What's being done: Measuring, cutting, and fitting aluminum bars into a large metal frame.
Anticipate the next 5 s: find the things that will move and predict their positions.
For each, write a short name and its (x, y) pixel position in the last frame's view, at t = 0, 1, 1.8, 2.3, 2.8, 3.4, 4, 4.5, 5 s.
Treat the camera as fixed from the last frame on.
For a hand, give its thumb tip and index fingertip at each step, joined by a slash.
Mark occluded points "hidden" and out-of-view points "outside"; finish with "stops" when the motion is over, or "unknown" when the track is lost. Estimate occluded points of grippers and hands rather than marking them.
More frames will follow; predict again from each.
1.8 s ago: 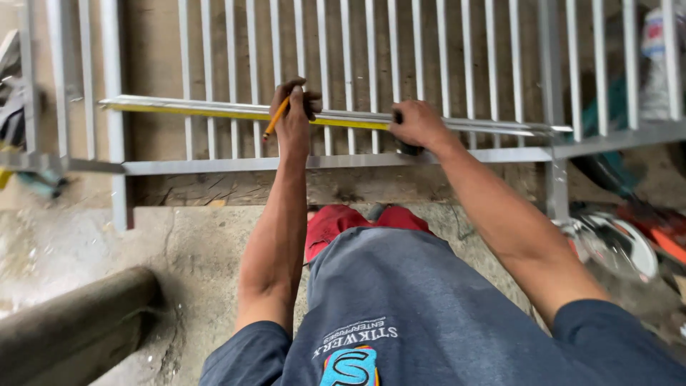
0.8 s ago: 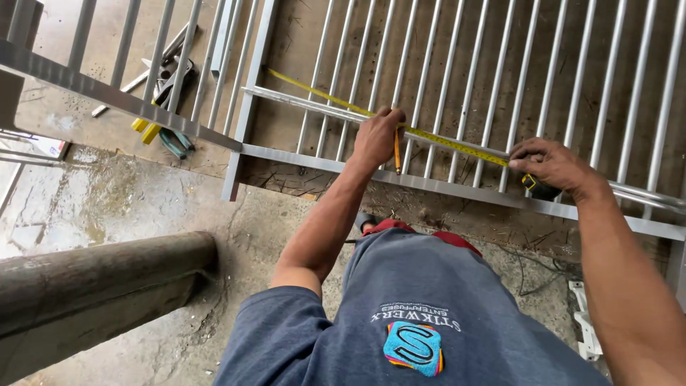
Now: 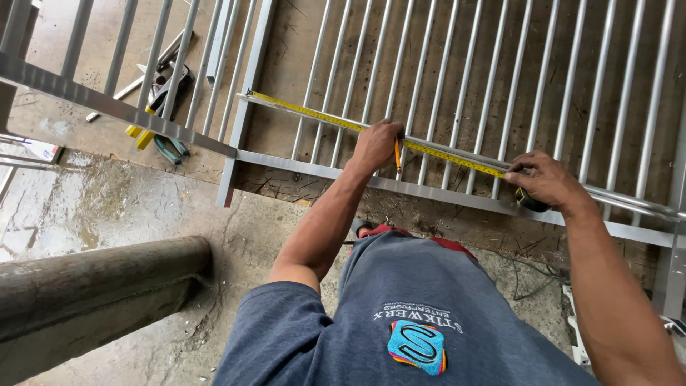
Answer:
yellow and black tape measure: (531, 197) (529, 191) (524, 188) (523, 188) (523, 187) (479, 236) (456, 189) (290, 82) (277, 96)
orange pencil: (398, 155) (448, 127) (471, 135) (471, 137) (471, 139) (384, 179) (429, 201) (299, 87) (286, 83)
pair of long aluminum bars: (450, 153) (454, 152) (454, 152) (454, 152) (454, 152) (454, 152) (454, 152) (438, 158) (430, 184)
left hand: (399, 136)/(396, 137) (477, 126)/(488, 127) (500, 150)/(492, 151) (500, 151)/(492, 149) (499, 150)/(492, 149) (408, 158)/(422, 167) (458, 183)/(447, 166) (302, 82)/(286, 74) (280, 87)/(271, 75)
right hand: (504, 178)/(510, 173) (510, 173)/(516, 167) (511, 174)/(517, 173) (511, 173)/(516, 171) (513, 173)/(517, 169) (461, 207)/(459, 214) (479, 151)/(472, 154) (511, 190)/(509, 179) (474, 203)/(466, 186)

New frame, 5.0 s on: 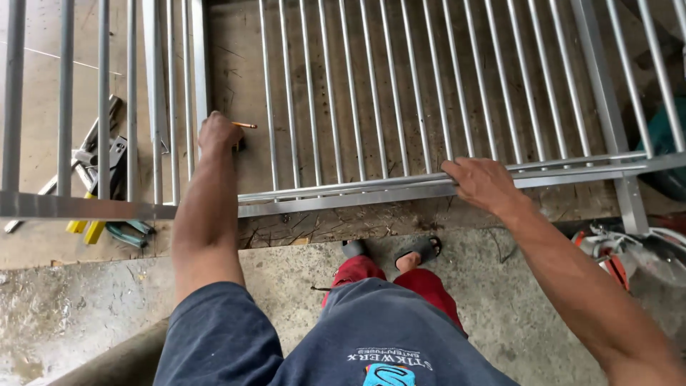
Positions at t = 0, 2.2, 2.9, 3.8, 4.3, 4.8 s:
yellow and black tape measure: (236, 140) (154, 216) hidden hidden hidden hidden
orange pencil: (242, 125) (145, 198) hidden hidden hidden hidden
pair of long aluminum bars: (429, 180) (515, 340) outside outside outside (680, 355)
left hand: (238, 131)/(224, 122) (158, 202)/(133, 193) outside outside outside outside/(670, 345)
right hand: (465, 185)/(453, 172) outside outside outside outside outside

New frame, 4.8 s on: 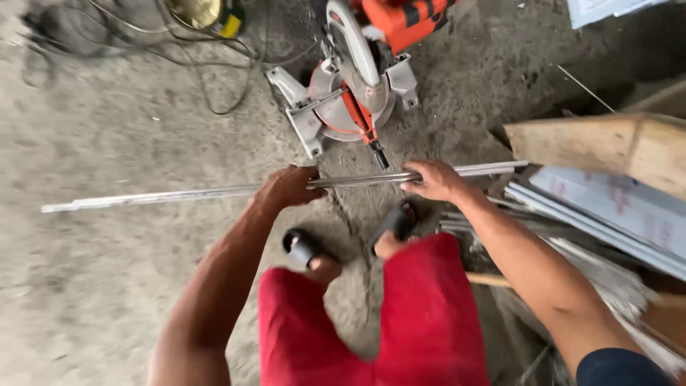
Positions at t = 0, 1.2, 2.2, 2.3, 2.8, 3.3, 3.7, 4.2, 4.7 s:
pair of long aluminum bars: (295, 186) (302, 142) (306, 149) (306, 147) (312, 143) stops
orange and silver miter saw: (352, 86) (360, 104) (354, 131) stops
left hand: (326, 195)/(318, 181) (323, 140)/(314, 133) (327, 151)/(324, 143) (326, 149)/(322, 140) (330, 148)/(319, 141) (329, 150)/(319, 140) (327, 151)/(319, 143) stops
right hand: (404, 186)/(405, 166) (384, 162)/(395, 156) (376, 145)/(377, 132) (375, 141)/(375, 128) (367, 144)/(366, 134) (365, 138)/(368, 135) (374, 142)/(377, 132) (371, 145)/(376, 137) (368, 146)/(372, 138)

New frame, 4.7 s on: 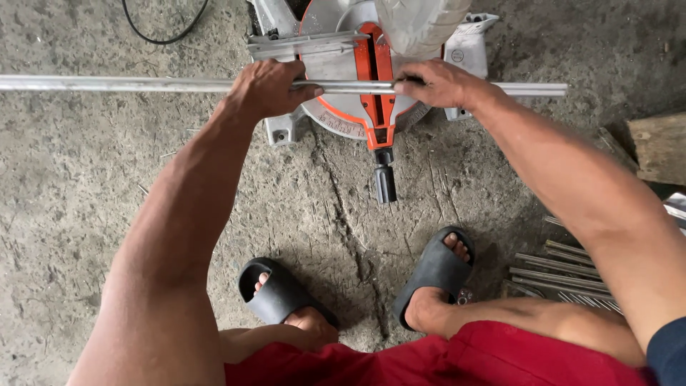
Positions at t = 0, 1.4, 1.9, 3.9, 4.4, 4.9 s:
pair of long aluminum bars: (284, 86) (280, 88) (284, 80) (271, 65) (275, 54) (271, 66)
left hand: (321, 93)/(297, 86) (297, 97)/(277, 87) (308, 89)/(287, 67) (275, 72)/(251, 72) (276, 63)/(253, 51) (289, 70)/(264, 58)
right hand: (394, 94)/(401, 88) (380, 90)/(379, 74) (391, 74)/(388, 54) (403, 198)/(404, 163) unknown

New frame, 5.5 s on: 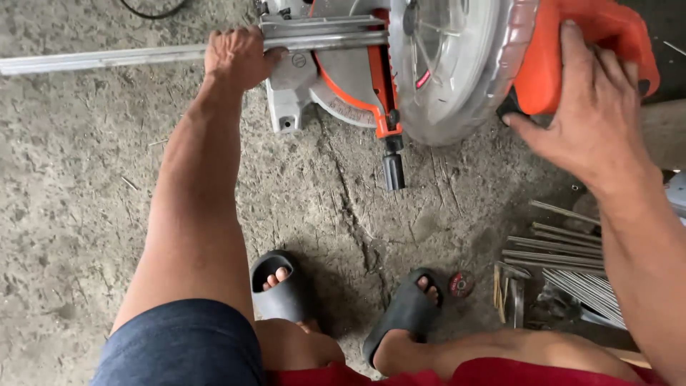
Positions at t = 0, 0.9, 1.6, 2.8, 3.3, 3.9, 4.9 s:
pair of long aluminum bars: (241, 50) (238, 50) (228, 49) (222, 50) (218, 50) (229, 45) (218, 54)
orange and silver miter saw: (415, 58) (410, 64) (398, 51) (421, 45) (415, 44) (404, 39) (414, 56)
right hand: (516, 125)/(573, 32) (504, 133)/(557, 53) (450, 78)/(487, 8) (538, 75)/(570, 30) (533, 75)/(565, 33) (520, 86)/(533, 54) (501, 122)/(532, 78)

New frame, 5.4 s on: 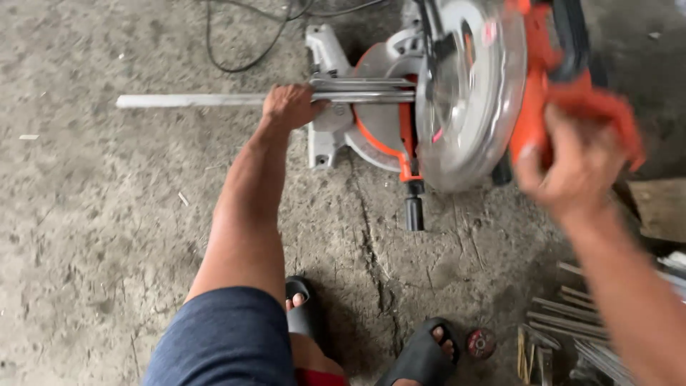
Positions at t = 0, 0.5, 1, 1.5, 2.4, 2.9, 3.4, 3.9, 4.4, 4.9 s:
pair of long aluminum bars: (270, 100) (246, 101) (199, 156) (65, 221) (224, 257) (183, 246) outside hidden hidden hidden
pair of short aluminum bar offcuts: hidden (496, 81) (517, 119) (586, 217) (478, 256) (411, 197) outside hidden hidden hidden
orange and silver miter saw: (434, 99) (435, 62) (419, 67) (419, 67) (419, 67) (419, 67) (419, 67) (419, 67) hidden hidden
left hand: (332, 104)/(313, 95) (313, 99)/(289, 104) (242, 145)/(253, 134) (148, 168)/(118, 192) (267, 245)/(246, 260) (129, 301)/(126, 307) unknown
right hand: (531, 139)/(551, 113) (685, 69)/outside (505, 129)/(504, 103) (563, 233)/(574, 222) (478, 264)/(473, 255) unknown

